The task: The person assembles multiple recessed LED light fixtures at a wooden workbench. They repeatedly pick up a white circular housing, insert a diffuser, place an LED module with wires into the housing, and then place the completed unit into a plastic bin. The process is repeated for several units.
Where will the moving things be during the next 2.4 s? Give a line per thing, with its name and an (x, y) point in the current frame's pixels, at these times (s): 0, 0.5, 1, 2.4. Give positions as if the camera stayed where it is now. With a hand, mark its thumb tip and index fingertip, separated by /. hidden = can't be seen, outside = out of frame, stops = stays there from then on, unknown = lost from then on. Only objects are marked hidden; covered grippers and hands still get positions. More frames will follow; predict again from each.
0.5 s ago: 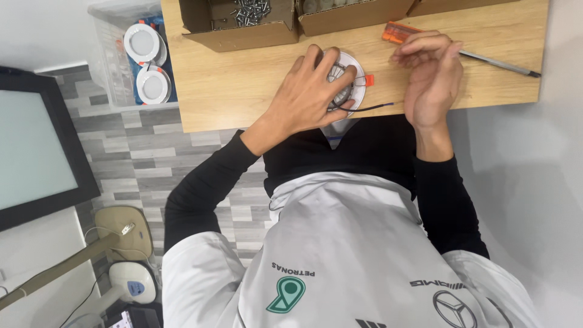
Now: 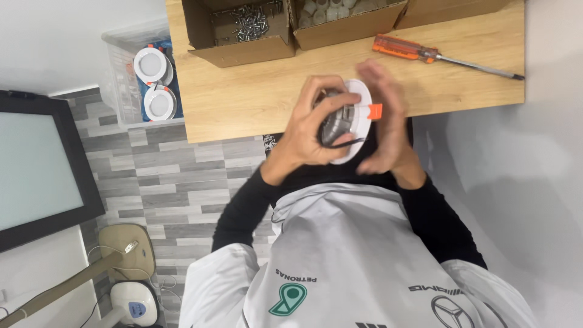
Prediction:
white round LED downlight with orange clips: (347, 121) (349, 130) (346, 134) (144, 96)
left hand: (353, 141)/(355, 96) (342, 141)/(355, 101) (343, 154)/(349, 97) (142, 106)/(150, 95)
right hand: (366, 163)/(378, 84) (341, 177)/(368, 83) (351, 177)/(361, 79) (285, 137)/(289, 104)

